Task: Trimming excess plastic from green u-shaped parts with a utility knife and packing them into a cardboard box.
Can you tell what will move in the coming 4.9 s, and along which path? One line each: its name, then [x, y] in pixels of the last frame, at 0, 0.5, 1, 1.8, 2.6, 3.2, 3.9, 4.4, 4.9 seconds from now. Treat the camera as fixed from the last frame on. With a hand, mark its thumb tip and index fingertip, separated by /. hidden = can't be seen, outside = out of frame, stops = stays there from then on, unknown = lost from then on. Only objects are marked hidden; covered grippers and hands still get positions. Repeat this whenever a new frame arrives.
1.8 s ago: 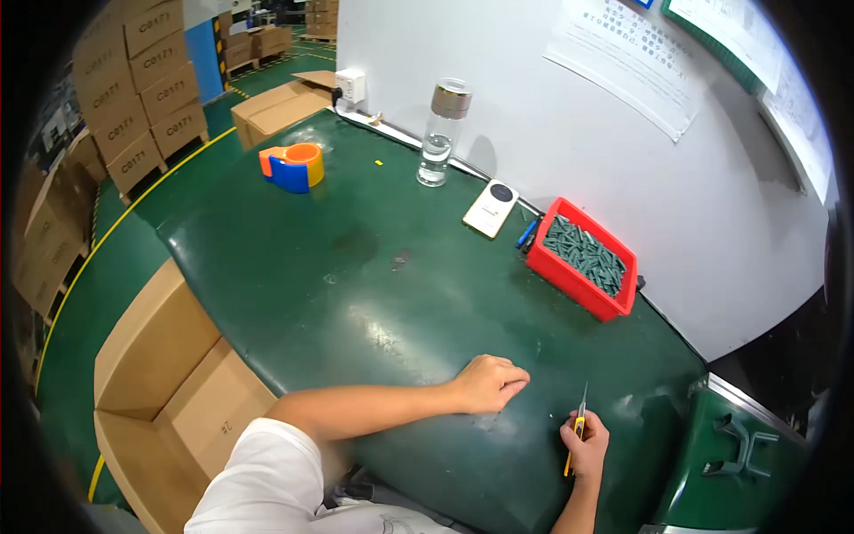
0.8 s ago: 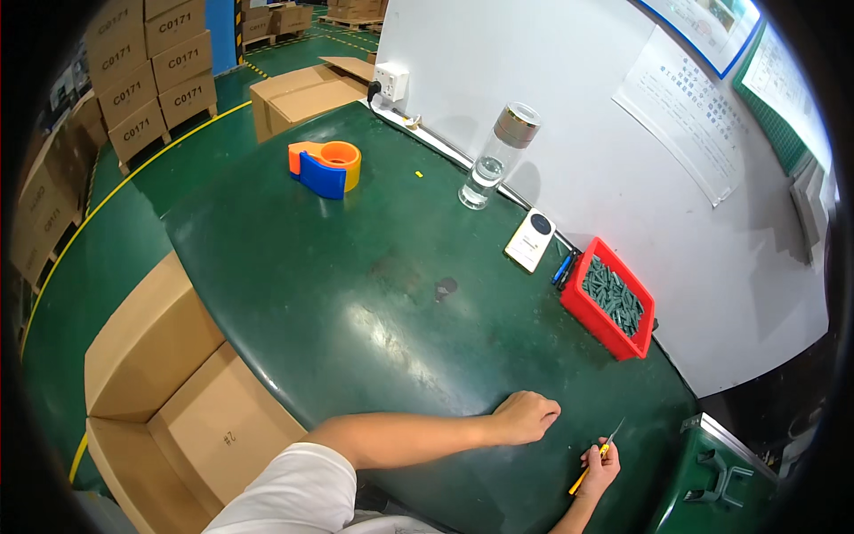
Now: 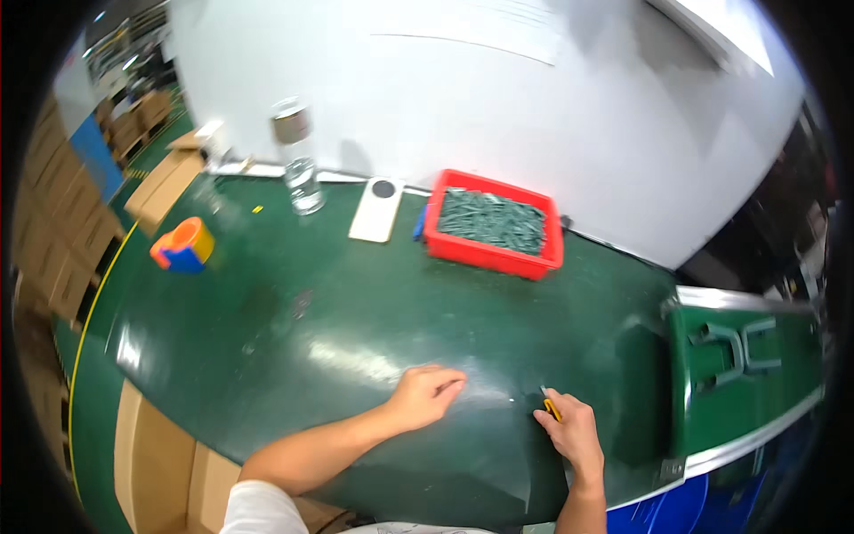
yellow utility knife: [552, 410] [683, 358] [692, 370] [510, 385] [483, 397] [464, 378] [484, 390] [480, 412] [542, 468]
green U-shaped plastic part: [734, 352] [734, 352] [680, 343] [442, 424] [429, 422] [415, 414] [429, 378] [432, 380] [393, 396]
left hand: [458, 383]/[462, 377] [440, 383]/[444, 382] [460, 384]/[463, 375] [407, 365]/[417, 361] [390, 368]/[395, 365] [391, 370]/[392, 367] [432, 403]/[410, 381] [438, 408]/[415, 379] [393, 356]/[390, 347]
right hand: [542, 409]/[546, 394] [675, 373]/[679, 353] [674, 378]/[688, 359] [482, 380]/[487, 370] [458, 403]/[478, 373] [451, 381]/[453, 389] [467, 372]/[474, 378] [468, 388]/[475, 384] [522, 424]/[536, 427]

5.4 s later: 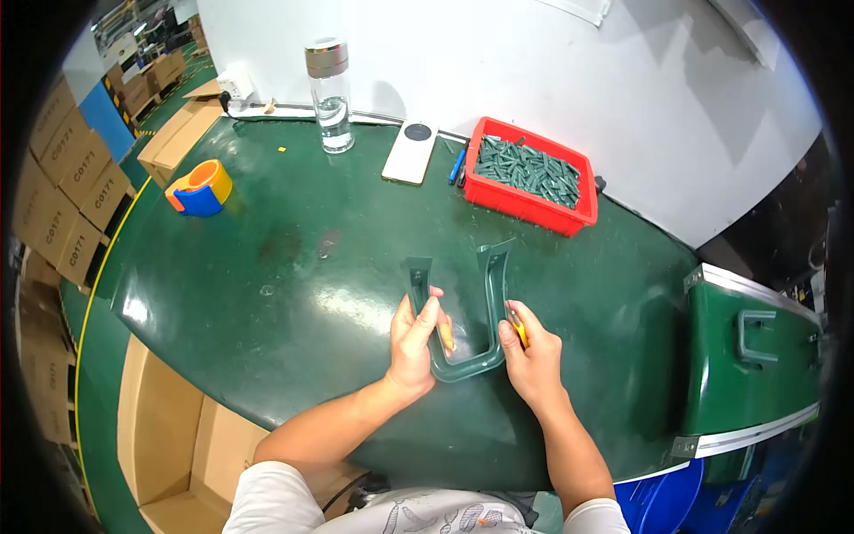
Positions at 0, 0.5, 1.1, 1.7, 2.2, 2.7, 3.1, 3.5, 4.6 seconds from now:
yellow utility knife: [520, 332] [502, 366] [519, 361] [516, 359] [511, 357] [511, 353] [512, 358] [529, 362] [522, 372]
green U-shaped plastic part: [468, 366] [455, 328] [429, 266] [431, 258] [438, 252] [439, 249] [423, 265] [368, 264] [373, 271]
left hand: [432, 299]/[442, 293] [457, 322]/[466, 296] [470, 348]/[468, 326] [468, 346]/[464, 329] [467, 345]/[465, 332] [468, 346]/[467, 332] [472, 351]/[472, 330] [466, 351]/[458, 323] [464, 371]/[462, 340]
right hand: [507, 320]/[512, 302] [481, 363]/[474, 350] [505, 361]/[516, 352] [503, 358]/[516, 354] [500, 357]/[513, 355] [499, 354]/[512, 354] [499, 356]/[511, 353] [511, 361]/[523, 355] [503, 371]/[516, 365]

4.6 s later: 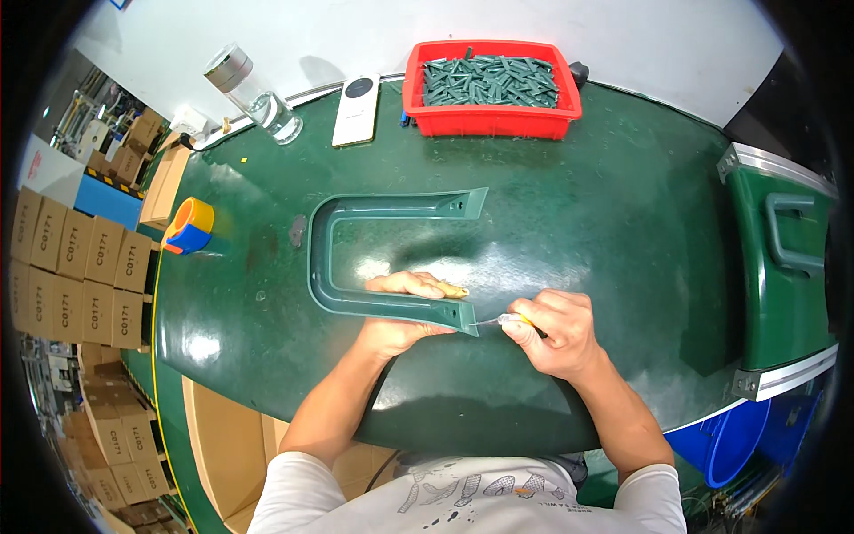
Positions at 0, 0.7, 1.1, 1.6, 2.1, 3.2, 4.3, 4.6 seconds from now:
yellow utility knife: [526, 322] [529, 330] [527, 340] [532, 321] [542, 290] [563, 272] [582, 309] [584, 310]
green U-shaped plastic part: [322, 254] [336, 253] [332, 249] [333, 234] [339, 237] [367, 250] stops
left hand: [452, 333]/[441, 299] [463, 349]/[457, 307] [460, 338]/[451, 302] [448, 312]/[432, 273] [455, 327]/[442, 288] [463, 379]/[459, 329] [462, 379]/[464, 341] [462, 379]/[464, 340]
right hand: [502, 324]/[517, 314] [514, 327]/[516, 334] [506, 341]/[512, 345] [513, 328]/[510, 313] [526, 295]/[534, 279] [552, 267]/[560, 258] [574, 278]/[561, 310] [577, 278]/[563, 312]

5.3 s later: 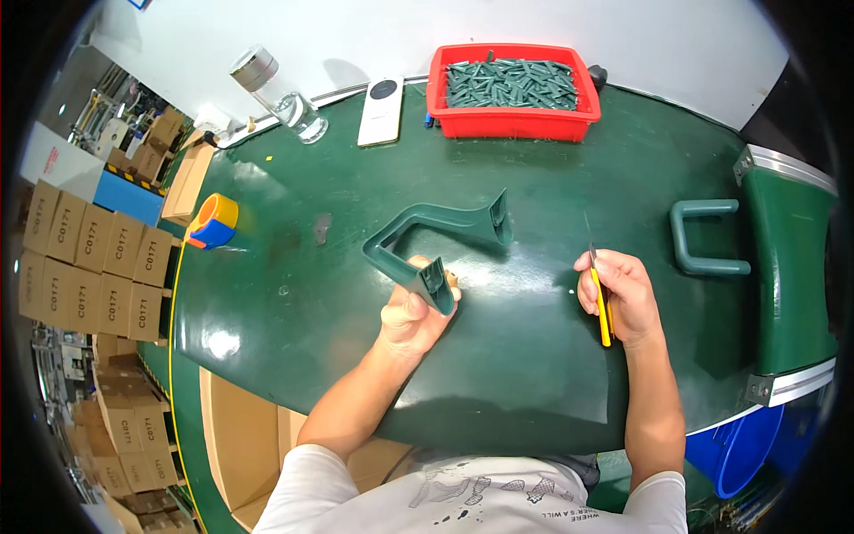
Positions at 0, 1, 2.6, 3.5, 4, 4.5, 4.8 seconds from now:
yellow utility knife: [598, 288] [514, 342] [599, 289] [627, 273] [697, 266] [651, 280] [570, 304]
green U-shaped plastic part: [394, 234] [419, 248] [251, 439] [283, 409] stops
green U-shaped plastic part: [681, 238] [681, 238] [681, 238] [681, 238] [692, 244] [643, 207] [530, 268]
left hand: [411, 307]/[430, 266] [391, 305]/[446, 292] [306, 430]/[307, 436] [276, 423]/[275, 419] [240, 400]/[238, 396] [342, 304]/[347, 295] [432, 235]/[440, 231]
right hand: [601, 258]/[581, 271] [509, 348]/[509, 334] [586, 263]/[578, 256] [599, 277]/[604, 252] [674, 256]/[692, 242] [629, 264]/[650, 274] [539, 290]/[538, 293]

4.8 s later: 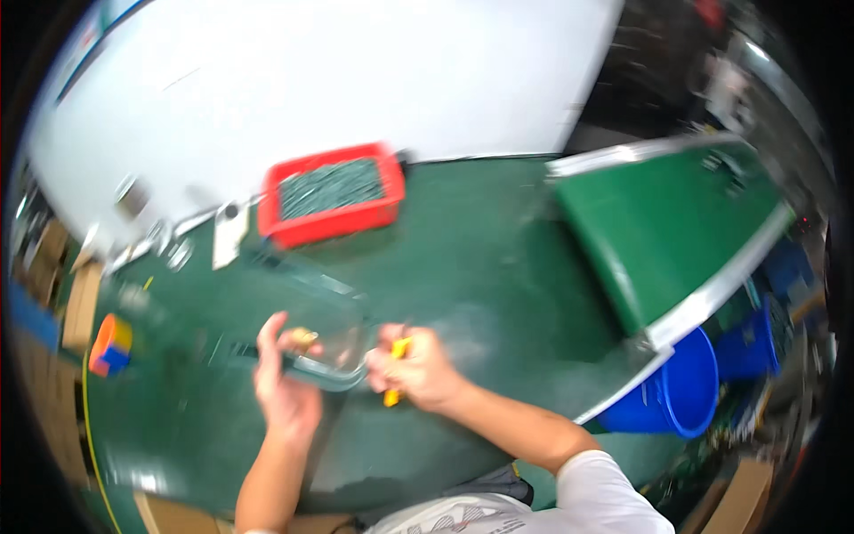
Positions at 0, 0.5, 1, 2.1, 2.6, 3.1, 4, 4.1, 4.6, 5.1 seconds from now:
yellow utility knife: [398, 358] [391, 337] [384, 335] [384, 327] [381, 343] [422, 390] [373, 378] [374, 345] [400, 353] [399, 351]
green U-shaped plastic part: [355, 340] [343, 370] [327, 368] [341, 374] [325, 337] [301, 370] [312, 353] [309, 329] [276, 314] [283, 313]
left hand: [275, 334]/[281, 330] [261, 347]/[272, 351] [244, 349]/[255, 351] [272, 348]/[282, 357] [306, 358]/[298, 366] [266, 342]/[271, 350] [303, 344]/[296, 324] [318, 347]/[310, 330] [345, 363]/[340, 346] [348, 370]/[342, 353]
right hand: [366, 355]/[369, 358] [356, 344]/[361, 325] [350, 340]/[355, 333] [349, 328]/[354, 317] [354, 338]/[361, 349] [375, 349]/[371, 344] [342, 377]/[338, 384] [358, 353]/[353, 348] [386, 357]/[393, 347] [387, 356]/[395, 346]

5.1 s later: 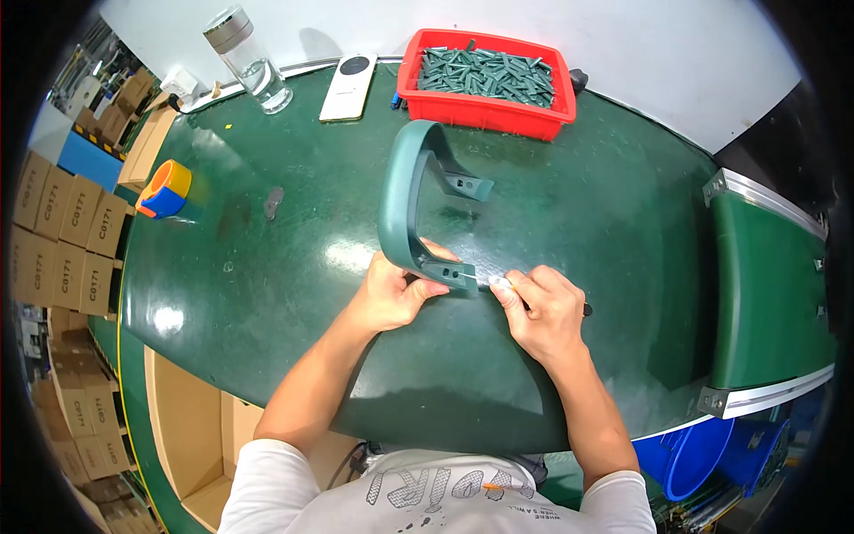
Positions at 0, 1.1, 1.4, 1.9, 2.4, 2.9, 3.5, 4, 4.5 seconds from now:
yellow utility knife: [514, 287] [521, 309] [520, 310] [524, 305] [538, 293] [521, 321] [520, 323] [534, 292] [536, 291]
green U-shaped plastic part: [400, 195] [299, 218] [302, 218] [313, 221] [338, 223] [330, 215] [324, 204] [334, 204] [334, 206]
left hand: [453, 288]/[451, 264] [439, 307]/[432, 266] [441, 305]/[435, 268] [446, 316]/[443, 277] [460, 338]/[459, 296] [457, 328]/[455, 288] [441, 292]/[429, 256] [449, 299]/[438, 263] [447, 301]/[437, 265]
right hand: [498, 288]/[511, 279] [495, 309]/[510, 305] [494, 311]/[510, 306] [498, 306]/[511, 299] [520, 288]/[522, 285] [503, 315]/[519, 334] [490, 327]/[497, 320] [510, 296]/[523, 279] [513, 289]/[527, 276]

